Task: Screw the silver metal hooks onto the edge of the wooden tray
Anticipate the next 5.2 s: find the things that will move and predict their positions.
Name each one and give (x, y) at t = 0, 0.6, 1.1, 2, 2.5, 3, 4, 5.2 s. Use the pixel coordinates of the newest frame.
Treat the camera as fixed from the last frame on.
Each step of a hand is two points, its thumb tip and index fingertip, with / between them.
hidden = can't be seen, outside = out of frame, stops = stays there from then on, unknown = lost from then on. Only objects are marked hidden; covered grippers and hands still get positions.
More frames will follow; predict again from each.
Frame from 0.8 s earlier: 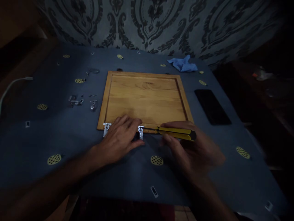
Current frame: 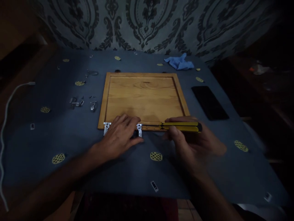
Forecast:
yellow and black screwdriver: (175, 126) (172, 128) (174, 126) (170, 126) (159, 122) (161, 122) (163, 122) (172, 125)
left hand: (142, 138)/(140, 125) (140, 138)/(140, 125) (140, 139)/(139, 119) (138, 138)/(139, 120) (140, 138)/(139, 122) stops
right hand: (167, 125)/(168, 122) (164, 126)/(163, 125) (166, 125)/(166, 124) (161, 125)/(161, 123) (149, 125)/(148, 121) (148, 121)/(158, 124) (153, 123)/(153, 116) (161, 122)/(164, 120)

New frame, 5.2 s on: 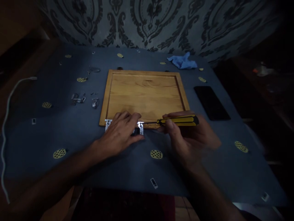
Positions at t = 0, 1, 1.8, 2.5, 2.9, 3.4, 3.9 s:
yellow and black screwdriver: (175, 122) (163, 124) (177, 126) (172, 126) (164, 123) (162, 122) (167, 126)
right hand: (163, 119)/(167, 118) (152, 121)/(159, 124) (163, 121)/(172, 123) (156, 125)/(163, 122) (150, 124)/(150, 118) (149, 122)/(151, 121) (155, 123)/(157, 122)

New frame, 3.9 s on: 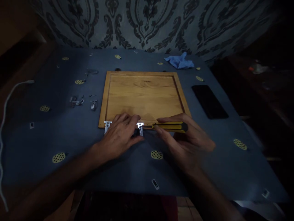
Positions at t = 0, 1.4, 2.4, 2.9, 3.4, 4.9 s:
yellow and black screwdriver: (166, 126) (168, 125) (187, 118) (183, 118) (178, 119) (153, 125)
left hand: (142, 136)/(141, 122) (141, 136)/(141, 122) (142, 138)/(140, 122) (109, 114)/(107, 110) (137, 139)/(134, 118) (94, 107)/(95, 102)
right hand: (154, 125)/(156, 123) (155, 124)/(157, 125) (176, 115)/(172, 119) (172, 115)/(173, 112) (171, 117)/(170, 124) (152, 130)/(148, 121)

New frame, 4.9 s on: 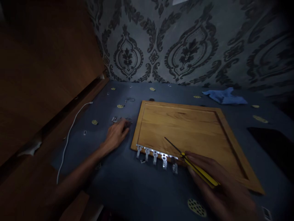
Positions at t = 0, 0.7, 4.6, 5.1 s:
yellow and black screwdriver: (192, 165) (181, 134) (167, 125) (167, 125)
silver metal hook: (129, 123) (127, 127) (124, 134) (124, 134)
left hand: (128, 128)/(129, 124) (123, 131)/(125, 131) (112, 123)/(113, 124) (121, 129)/(124, 128)
right hand: (190, 171)/(185, 158) (185, 131)/(184, 135) unknown

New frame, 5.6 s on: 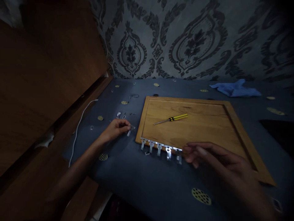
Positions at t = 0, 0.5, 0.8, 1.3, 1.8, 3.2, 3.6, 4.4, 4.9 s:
silver metal hook: (130, 130) (155, 155) (167, 168) (192, 162) (186, 159) (184, 159) (184, 160) (181, 160) (178, 161)
left hand: (133, 127)/(130, 130) (161, 151)/(153, 148) (179, 168)/(170, 164) (179, 160)/(183, 146) (182, 167)/(189, 147) (181, 168)/(190, 145) (182, 166)/(191, 147) (180, 164)/(189, 148) (180, 164)/(187, 149)
right hand: (190, 146)/(184, 147) (158, 169)/(154, 163) (166, 182)/(163, 183) (198, 172)/(194, 176) (192, 167)/(189, 172) (191, 165)/(190, 177) (190, 165)/(190, 176) (209, 176)/(190, 162) (206, 181)/(184, 162)

